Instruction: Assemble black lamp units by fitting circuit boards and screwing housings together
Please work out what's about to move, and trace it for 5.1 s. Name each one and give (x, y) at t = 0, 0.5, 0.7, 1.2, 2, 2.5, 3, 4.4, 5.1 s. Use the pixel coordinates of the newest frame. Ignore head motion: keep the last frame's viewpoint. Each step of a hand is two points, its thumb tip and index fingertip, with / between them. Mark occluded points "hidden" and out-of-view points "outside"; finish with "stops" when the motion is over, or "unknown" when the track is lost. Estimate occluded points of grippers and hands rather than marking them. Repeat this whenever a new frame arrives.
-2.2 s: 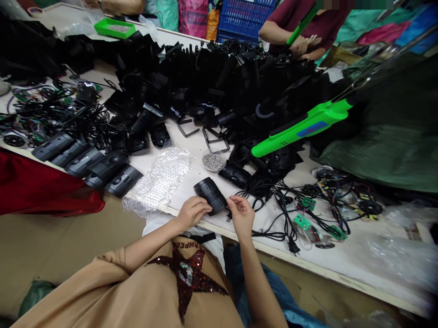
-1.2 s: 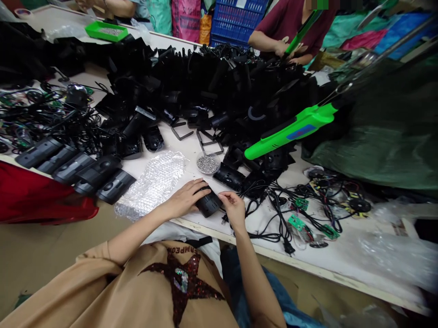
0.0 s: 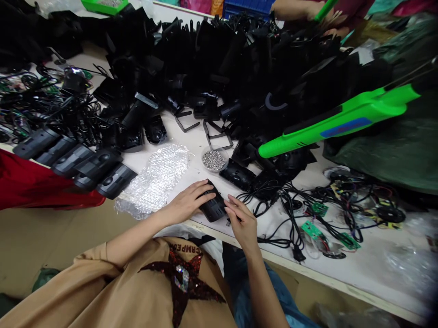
green electric screwdriver: (337, 122) (322, 123) (326, 145) (281, 264) (287, 312) hidden (325, 177) (318, 140) (318, 140)
left hand: (206, 210)/(216, 195) (206, 210)/(217, 195) (205, 210)/(217, 195) (207, 210)/(219, 197) (205, 211)/(218, 196) (206, 220)/(211, 220) (206, 198)/(205, 200) (205, 209)/(219, 194) (206, 210)/(219, 194)
right hand: (228, 209)/(223, 202) (282, 136)/(315, 101) (303, 150)/(290, 128) (275, 234)/(250, 202) (288, 266)/(254, 221) (352, 279)/(280, 221) (292, 169)/(312, 159) (223, 222)/(210, 215) (236, 215)/(239, 208)

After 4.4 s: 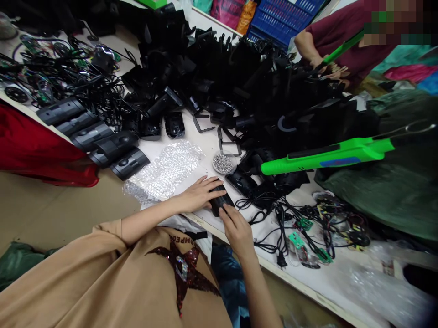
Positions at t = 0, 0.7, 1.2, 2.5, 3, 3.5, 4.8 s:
green electric screwdriver: (327, 157) (327, 157) (332, 132) (398, 234) (341, 198) (306, 175) (344, 151)
left hand: (210, 205)/(226, 193) (211, 205)/(226, 193) (215, 203)/(227, 183) (205, 204)/(220, 189) (203, 204)/(223, 187) (205, 208)/(221, 191) (208, 214)/(217, 191)
right hand: (226, 219)/(216, 210) (241, 214)/(246, 207) (289, 148)/(299, 135) (308, 214)/(294, 195) unknown

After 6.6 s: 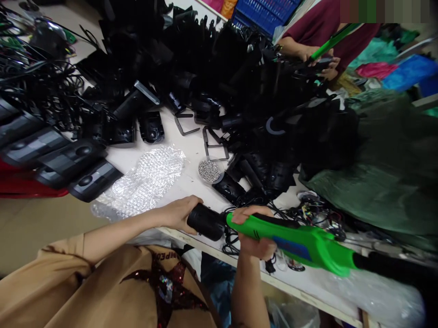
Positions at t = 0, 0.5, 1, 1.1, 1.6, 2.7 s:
black cylindrical lamp housing: (206, 222) (207, 222) (207, 224) (208, 224) (205, 221) (210, 212)
green electric screwdriver: (290, 242) (330, 267) (269, 222) (258, 213) (323, 245) (302, 319)
left hand: (197, 235)/(204, 205) (195, 236)/(203, 206) (196, 239)/(204, 206) (196, 239)/(205, 208) (196, 237)/(201, 205) (196, 216)/(208, 199)
right hand: (268, 241)/(247, 213) (306, 262)/(270, 211) unknown

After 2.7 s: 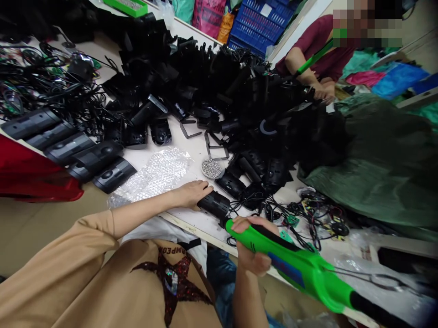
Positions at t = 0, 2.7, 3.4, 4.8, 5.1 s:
green electric screwdriver: (287, 261) (262, 229) (308, 198) (324, 255) (304, 255)
left hand: (201, 208)/(211, 192) (204, 218)/(210, 198) (207, 196)/(207, 186) (205, 221)/(202, 195) (206, 221)/(202, 196)
right hand: (260, 256)/(246, 221) (250, 231)/(232, 200) (277, 188)/(288, 184) (301, 251)/(283, 215) (295, 269)/(265, 214)

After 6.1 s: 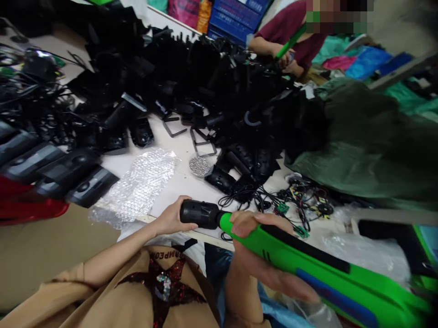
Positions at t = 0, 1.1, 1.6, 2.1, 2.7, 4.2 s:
black cylindrical lamp housing: (200, 214) (202, 217) (206, 222) (204, 222) (201, 217) (202, 212)
green electric screwdriver: (325, 277) hidden (268, 238) (275, 248) (286, 265) (337, 259)
left hand: (196, 226)/(193, 199) (192, 233)/(193, 202) (196, 240)/(198, 206) (194, 242)/(196, 206) (195, 234)/(193, 204) (202, 191)/(200, 189)

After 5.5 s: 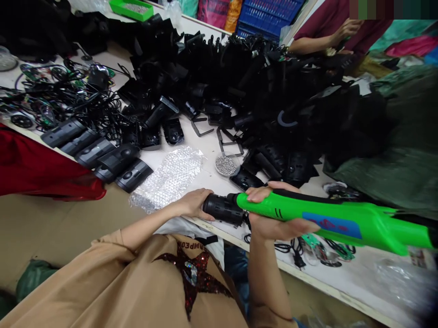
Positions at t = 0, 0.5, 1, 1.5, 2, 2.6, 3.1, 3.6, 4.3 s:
green electric screwdriver: (328, 220) (277, 206) (263, 172) (259, 173) (287, 221) (286, 214) (369, 261) (385, 261) (358, 215)
left hand: (214, 222)/(216, 195) (214, 223)/(216, 198) (214, 223)/(215, 200) (217, 223)/(217, 201) (213, 228)/(219, 200) (213, 227)/(220, 199) (209, 228)/(217, 198) (209, 228)/(217, 197) (231, 186)/(233, 186)
right hand: (318, 230)/(274, 186) (262, 213)/(241, 187) (251, 181)/(230, 171) (246, 173)/(234, 171) (272, 231)/(247, 193) (279, 227)/(247, 188) (378, 289)/(295, 202) (402, 296)/(316, 206) (370, 235)/(304, 176)

